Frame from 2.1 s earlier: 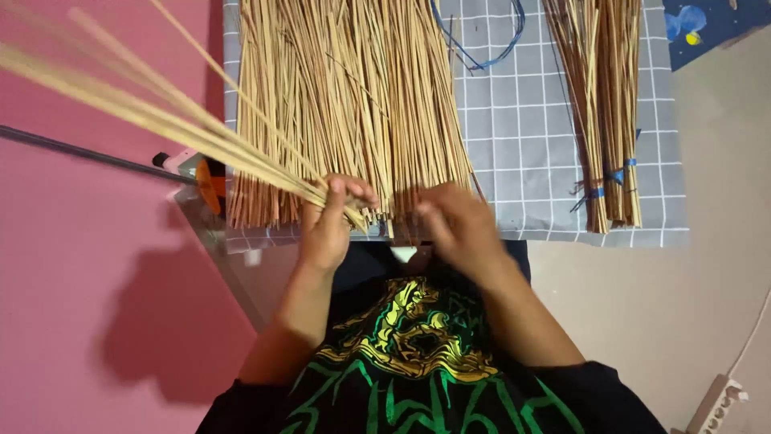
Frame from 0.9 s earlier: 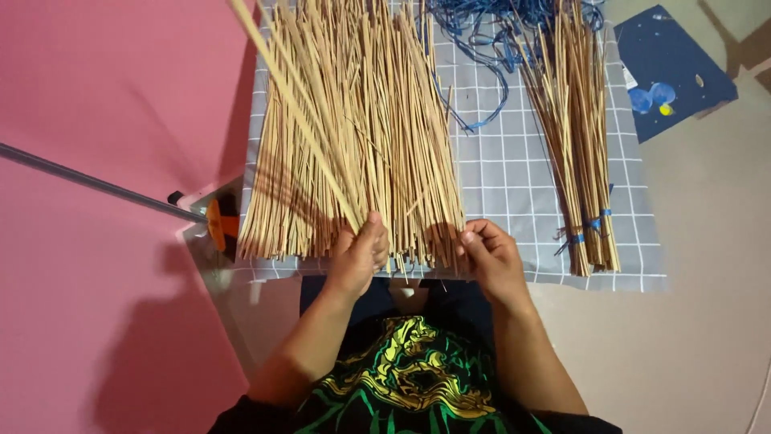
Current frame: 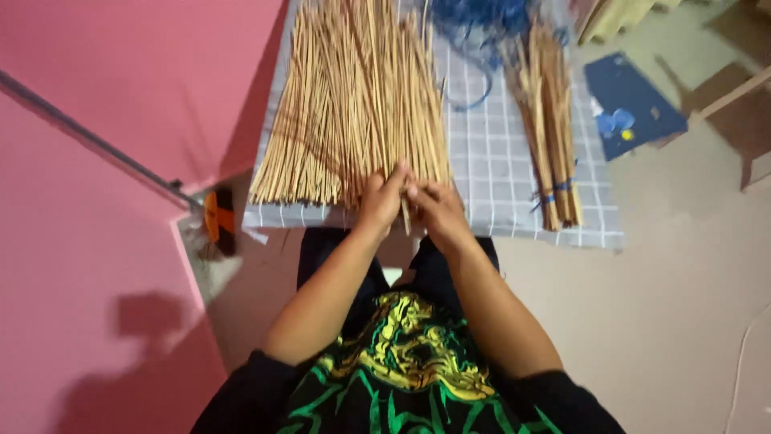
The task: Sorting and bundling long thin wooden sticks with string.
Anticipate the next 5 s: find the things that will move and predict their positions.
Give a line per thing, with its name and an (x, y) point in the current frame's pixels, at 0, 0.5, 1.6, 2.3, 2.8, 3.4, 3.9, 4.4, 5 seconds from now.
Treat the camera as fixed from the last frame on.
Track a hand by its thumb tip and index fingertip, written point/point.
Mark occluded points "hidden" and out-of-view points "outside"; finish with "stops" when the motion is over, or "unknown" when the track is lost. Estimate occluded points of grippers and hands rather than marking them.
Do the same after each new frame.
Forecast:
bunch of thin wooden sticks: (371, 102) (357, 113) (373, 128) (350, 122) (344, 118) (343, 107) (344, 112) (290, 122) (311, 123)
left hand: (400, 164)/(408, 183) (395, 175)/(408, 192) (407, 211)/(399, 202) (378, 190)/(387, 224) (378, 189)/(378, 227) (390, 188)/(387, 220) (404, 193)/(406, 209) (359, 188)/(366, 225) (377, 194)/(372, 234)
right hand: (410, 191)/(409, 196) (430, 196)/(424, 219) (450, 89)/(440, 79) (444, 178)/(450, 174) (468, 177)/(468, 162) (444, 208)/(443, 200) (403, 224)/(400, 219) (452, 168)/(465, 178) (482, 159)/(483, 161)

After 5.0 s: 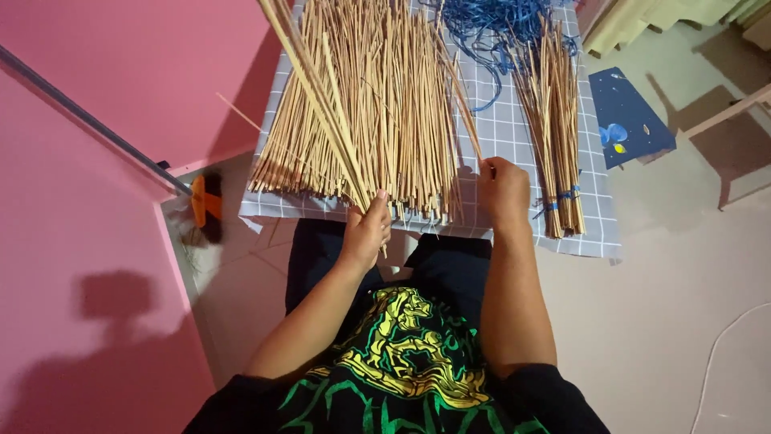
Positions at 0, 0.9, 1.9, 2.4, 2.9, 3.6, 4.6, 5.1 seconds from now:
bunch of thin wooden sticks: (323, 115) (329, 96) (346, 107) (306, 96) (287, 76) (359, 132) (270, 161) (288, 159)
thin wooden stick: (459, 94) (477, 100) (518, 84) (451, 101) (431, 224) hidden hidden hidden
left hand: (383, 191)/(375, 231) (390, 193)/(377, 230) (394, 193)/(376, 233) (345, 159)/(348, 192) (296, 128)/(320, 156) (361, 229)/(379, 236) (371, 219)/(385, 239) (386, 229)/(385, 238)
right hand: (484, 165)/(484, 168) (500, 166)/(493, 166) (561, 182)/(555, 173) (540, 203)/(541, 192) (600, 253)/(589, 245) (718, 128)/(714, 122) (379, 271)/(390, 222) (392, 255)/(381, 259)

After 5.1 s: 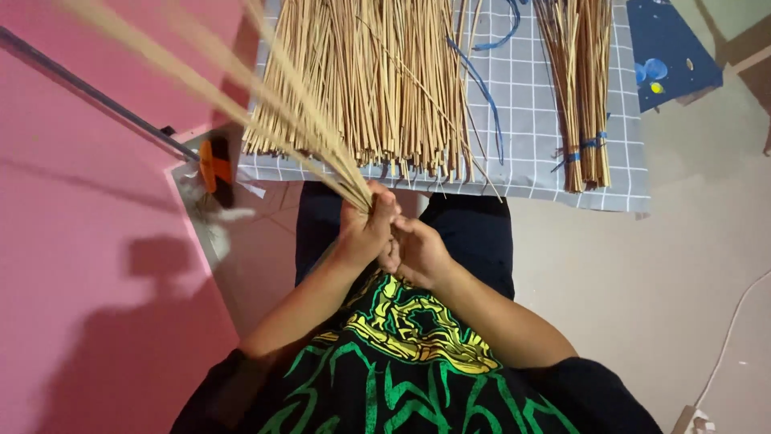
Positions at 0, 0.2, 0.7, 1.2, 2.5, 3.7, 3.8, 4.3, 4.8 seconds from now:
bunch of thin wooden sticks: (283, 121) (293, 122) (281, 119) (275, 110) (465, 125) (336, 88) (353, 86) (325, 110) (327, 112)
thin wooden stick: (434, 102) (434, 102) (434, 102) (434, 102) (475, 209) (300, 196) (287, 195) (276, 171) hidden
thin wooden stick: hidden hidden hidden hidden hidden (468, 118) (468, 118) (468, 120) (504, 73)
left hand: (390, 193)/(390, 203) (391, 191)/(411, 191) (404, 225)/(398, 252) (340, 172)/(339, 210) (382, 240)/(367, 243) (401, 176)/(392, 189) (419, 191)/(409, 190) (385, 189)/(379, 209) (388, 191)/(372, 216)
right hand: (400, 220)/(389, 224) (387, 238)/(389, 233) (402, 268)/(397, 273) (456, 153)/(459, 151) (623, 199)/(599, 178) (469, 205)/(470, 200) (421, 223)/(421, 217) (458, 170)/(466, 167) (518, 154)/(521, 143)

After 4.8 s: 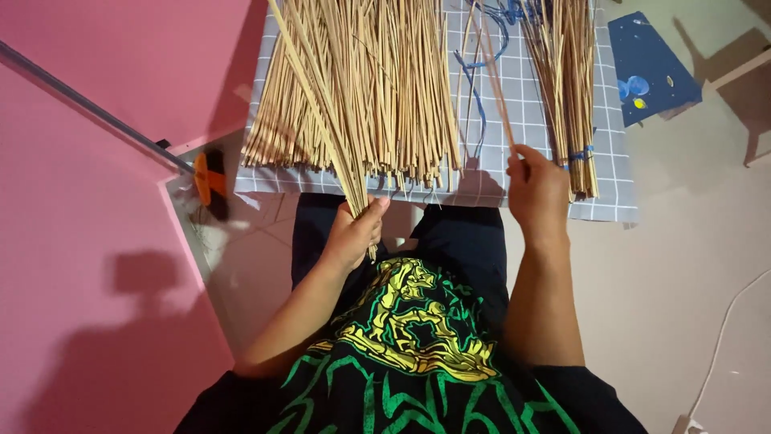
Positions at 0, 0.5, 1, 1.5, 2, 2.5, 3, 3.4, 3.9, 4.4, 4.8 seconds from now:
bunch of thin wooden sticks: (328, 121) (378, 95) (309, 114) (319, 112) (322, 112) (384, 98) (347, 132) (286, 128) (268, 97) (302, 94) (503, 55)
short thin wooden stick: (472, 78) (472, 78) (472, 78) (471, 65) (470, 50) (437, 171) (391, 164) (365, 164) (366, 157) hidden hidden
short piece of blue string: (479, 108) (479, 108) (479, 108) (460, 132) (440, 156) (420, 179) hidden hidden hidden hidden hidden
looped strand of blue string: (499, 53) (499, 53) (499, 53) (499, 53) (499, 53) (499, 53) (499, 53) (499, 53) (475, 10) hidden hidden
left hand: (386, 198)/(370, 222) (430, 184)/(423, 193) (370, 188)/(366, 224) (379, 196)/(372, 225) (369, 196)/(363, 217) (375, 188)/(396, 209) (370, 228)/(360, 248) (346, 221)/(342, 251) (345, 205)/(341, 233) (374, 186)/(367, 214) (465, 181)/(452, 115)
right hand: (512, 162)/(515, 152) (410, 222)/(407, 218) (479, 114)/(487, 122) (453, 91)/(474, 100) (519, 83)/(513, 73) (485, 154)/(459, 147) (575, 59)/(539, 46) (522, 24)/outside (477, 40)/(486, 45) (464, 54)/(458, 51) (439, 155)/(429, 123)

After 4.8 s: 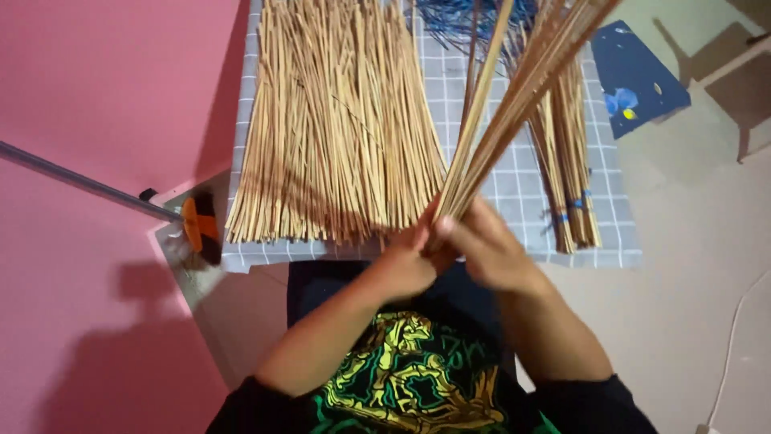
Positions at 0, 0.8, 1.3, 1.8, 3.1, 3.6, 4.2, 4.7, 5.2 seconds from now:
bunch of thin wooden sticks: (500, 121) (562, 39) (540, 46) (552, 94) (348, 125) (359, 103) (367, 109) (370, 123) (364, 124)
thin wooden stick: hidden hidden hidden hidden hidden (447, 80) (481, 88) hidden hidden
left hand: (468, 249)/(450, 181) (579, 150)/(554, 171) (564, 126)/(522, 174) (556, 156)/(506, 189) (362, 229)/(363, 259) (367, 221)/(366, 254) (395, 231)/(387, 253) (381, 234)/(386, 254) (358, 230)/(379, 250)
right hand: (439, 229)/(426, 190) (473, 186)/(468, 191) (467, 189)/(458, 190) (458, 205)/(461, 209) (434, 192)/(448, 197) (467, 201)/(461, 201) (412, 249)/(410, 246) (400, 258)/(401, 256) (435, 189)/(440, 184)

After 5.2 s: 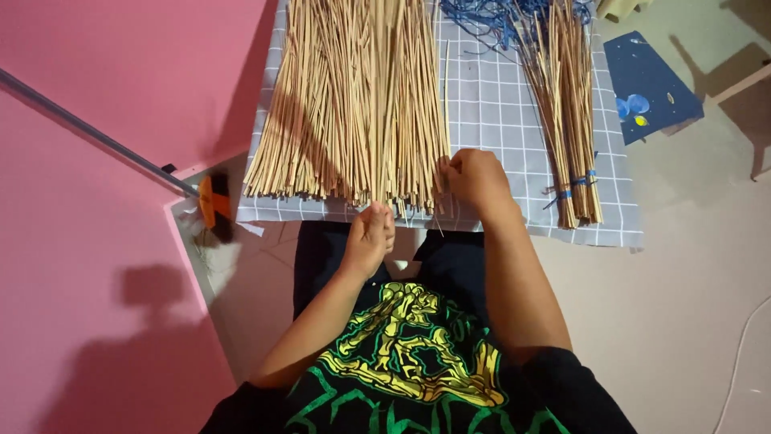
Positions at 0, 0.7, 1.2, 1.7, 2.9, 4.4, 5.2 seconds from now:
bunch of thin wooden sticks: (385, 102) (394, 93) (334, 104) (342, 105) (356, 89) (415, 101) (605, 159)
left hand: (373, 203)/(391, 225) (388, 203)/(397, 225) (377, 196)/(387, 216) (381, 201)/(393, 234) (383, 198)/(382, 226) (429, 222)/(424, 229) (444, 277)/(435, 282)
right hand: (447, 174)/(453, 171) (407, 236)/(405, 227) (436, 190)/(446, 192) (457, 182)/(459, 179) (510, 234)/(499, 225) (416, 242)/(412, 243) (489, 226)/(467, 245)

